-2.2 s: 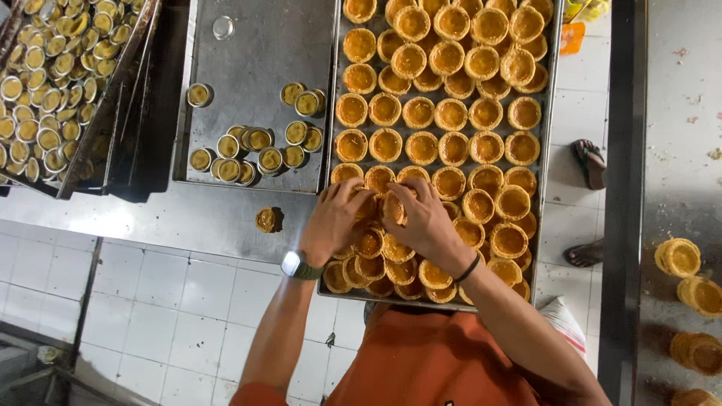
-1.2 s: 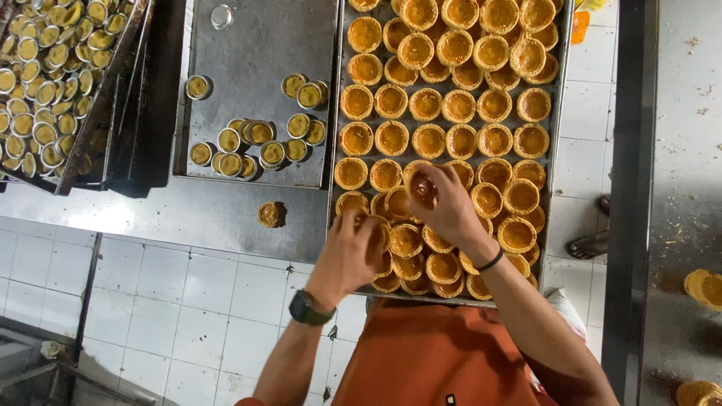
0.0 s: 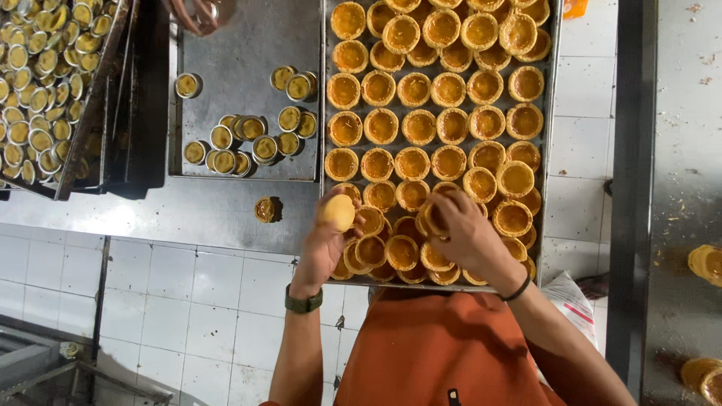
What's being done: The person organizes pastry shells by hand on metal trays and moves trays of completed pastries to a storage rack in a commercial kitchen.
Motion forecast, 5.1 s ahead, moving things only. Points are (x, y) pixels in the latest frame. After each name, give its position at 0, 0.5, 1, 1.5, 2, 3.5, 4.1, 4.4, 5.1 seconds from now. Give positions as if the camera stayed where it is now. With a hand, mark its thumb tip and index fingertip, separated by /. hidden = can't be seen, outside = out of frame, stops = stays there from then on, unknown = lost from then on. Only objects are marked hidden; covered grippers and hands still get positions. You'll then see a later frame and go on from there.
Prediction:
stack of golden pastry shells: (337, 213) (367, 213) (374, 249) (374, 253) (391, 221) (707, 319) stops
stack of golden pastry shells: (435, 217) (439, 208) (479, 183) (484, 190) (465, 211) (714, 380) stops
stack of golden pastry shells: hidden hidden hidden hidden hidden (437, 232) (360, 256) (382, 256) (419, 249)
stack of golden pastry shells: hidden hidden hidden hidden hidden (529, 250) (459, 255) (452, 256) (524, 226)
left hand: (336, 220)/(344, 192) (386, 228)/(374, 197) (388, 259)/(380, 227) (391, 269)/(382, 228) (377, 207)/(399, 195) (445, 223)/(443, 202) (377, 271)/(364, 239) (400, 265)/(383, 235) (435, 263)/(430, 226)
right hand: (430, 238)/(427, 194) (431, 229)/(437, 187) (464, 199)/(484, 162) (472, 207)/(487, 169) (462, 234)/(470, 193) (509, 271)/(511, 235) (453, 276)/(450, 234) (449, 283)/(453, 238) (498, 249)/(527, 215)

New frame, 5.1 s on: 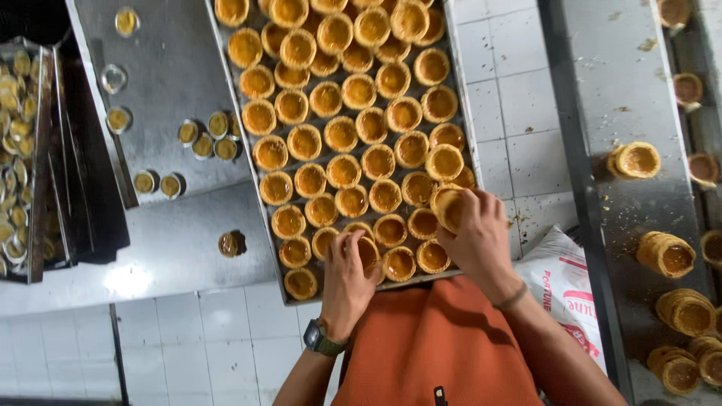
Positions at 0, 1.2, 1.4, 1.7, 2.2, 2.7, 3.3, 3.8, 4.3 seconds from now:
stack of golden pastry shells: (361, 253) (615, 127) (623, 127) (610, 119) stops
stack of golden pastry shells: (451, 209) (671, 268) (676, 266) (661, 248) stops
stack of golden pastry shells: hidden hidden hidden (294, 34) (280, 39) (298, 23) (317, 22) (286, 1) outside
stack of golden pastry shells: hidden hidden hidden (406, 6) (391, 11) (363, 27) outside outside outside
left hand: (379, 262)/(365, 228) (611, 138)/(633, 107) (615, 147)/(635, 103) (483, 93)/(486, 52) (305, 61)/(275, 25) (312, 41)/(304, 7) (333, 45)/(329, 11) (303, 20)/outside (352, 19)/outside
right hand: (442, 233)/(462, 194) (627, 217)/(699, 192) (626, 205)/(701, 189) (523, 139)/(551, 103) (387, 45)/outside (375, 58)/(379, 14) outside outside outside

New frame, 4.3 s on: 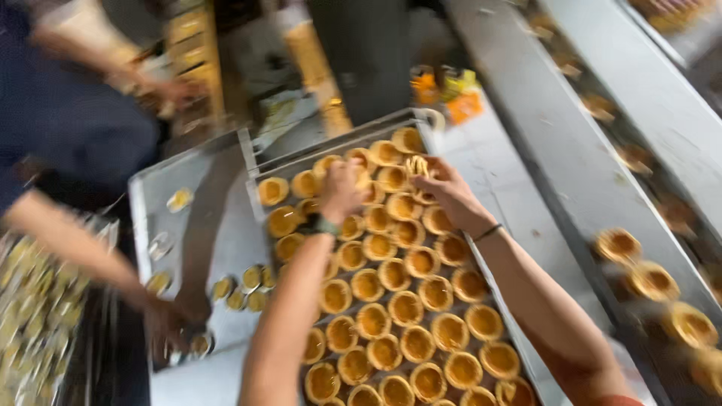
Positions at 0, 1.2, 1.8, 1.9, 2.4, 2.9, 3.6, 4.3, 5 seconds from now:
stack of golden pastry shells: (353, 177) (591, 190) (584, 191) stops
stack of golden pastry shells: (419, 169) (620, 206) (620, 206) (620, 206) (620, 206) (620, 206) (620, 206) hidden hidden
stack of golden pastry shells: hidden (558, 401) outside outside (513, 404) outside outside outside outside
left hand: (364, 195)/(356, 162) (590, 211)/(585, 169) outside outside outside outside outside outside outside
right hand: (410, 183)/(415, 163) (633, 342)/(636, 320) (517, 394)/(520, 369) (513, 404)/(518, 371) outside/(519, 380) outside/(484, 380) outside/(486, 405) outside outside/(481, 389)

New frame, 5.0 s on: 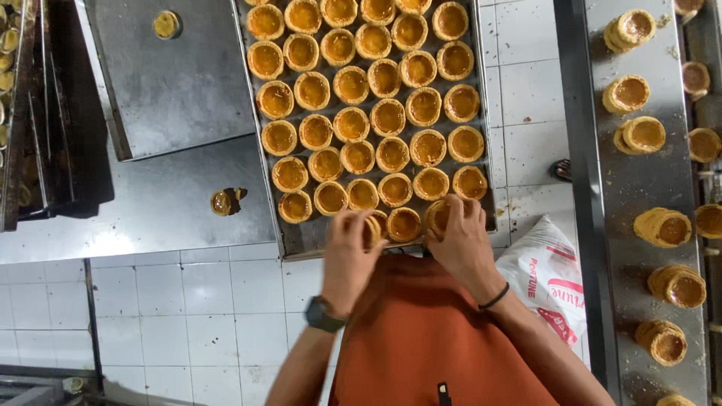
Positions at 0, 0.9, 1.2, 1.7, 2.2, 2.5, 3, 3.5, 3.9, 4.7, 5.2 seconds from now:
stack of golden pastry shells: (367, 230) (301, 205) (305, 207) (311, 232) (332, 215) (343, 198) (424, 174) (658, 202) (644, 202) stops
stack of golden pastry shells: (440, 218) (456, 196) (468, 194) (436, 197) (404, 199) (465, 212) (668, 229) (684, 237) (674, 238) stops
stack of golden pastry shells: hidden hidden hidden hidden hidden hidden hidden (313, 210) (313, 210) (367, 196) (373, 202)
stack of golden pastry shells: hidden hidden hidden hidden hidden hidden hidden hidden hidden (454, 159) (437, 168)
left hand: (383, 238)/(371, 209) (312, 219)/(298, 186) (317, 224)/(302, 193) (328, 240)/(303, 213) (345, 228)/(330, 195) (353, 220)/(350, 185) (452, 194)/(432, 154) (655, 207)/(680, 187) (554, 191)/(547, 159) (369, 205)/(358, 180) (386, 216)/(378, 188)
right hand: (427, 234)/(446, 201) (437, 214)/(456, 183) (459, 211)/(471, 175) (429, 217)/(437, 177) (410, 220)/(405, 179) (466, 220)/(458, 186) (648, 226)/(697, 217) (668, 236)/outside (556, 200)/(570, 174) (439, 177)/(454, 144) (437, 184)/(443, 149)

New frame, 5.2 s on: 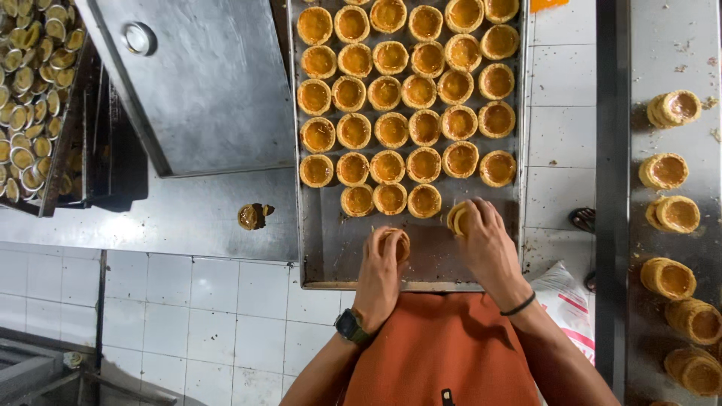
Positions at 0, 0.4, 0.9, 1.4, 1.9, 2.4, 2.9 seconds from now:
stack of golden pastry shells: (395, 245) (388, 250) (369, 233) (378, 246) (372, 228) (364, 203) (319, 166)
stack of golden pastry shells: (461, 219) (450, 223) (403, 207) (394, 213) (422, 177) (427, 218) (424, 220)
left hand: (406, 260)/(402, 232) (396, 254)/(391, 227) (374, 252)/(369, 221) (378, 260)/(378, 229) (372, 237)/(378, 213) (369, 216)/(375, 189) (326, 182)/(323, 147)
right hand: (460, 235)/(470, 201) (443, 239)/(453, 203) (403, 228)/(407, 196) (392, 232)/(401, 199) (422, 196)/(419, 163) (425, 237)/(433, 201) (424, 241)/(433, 206)

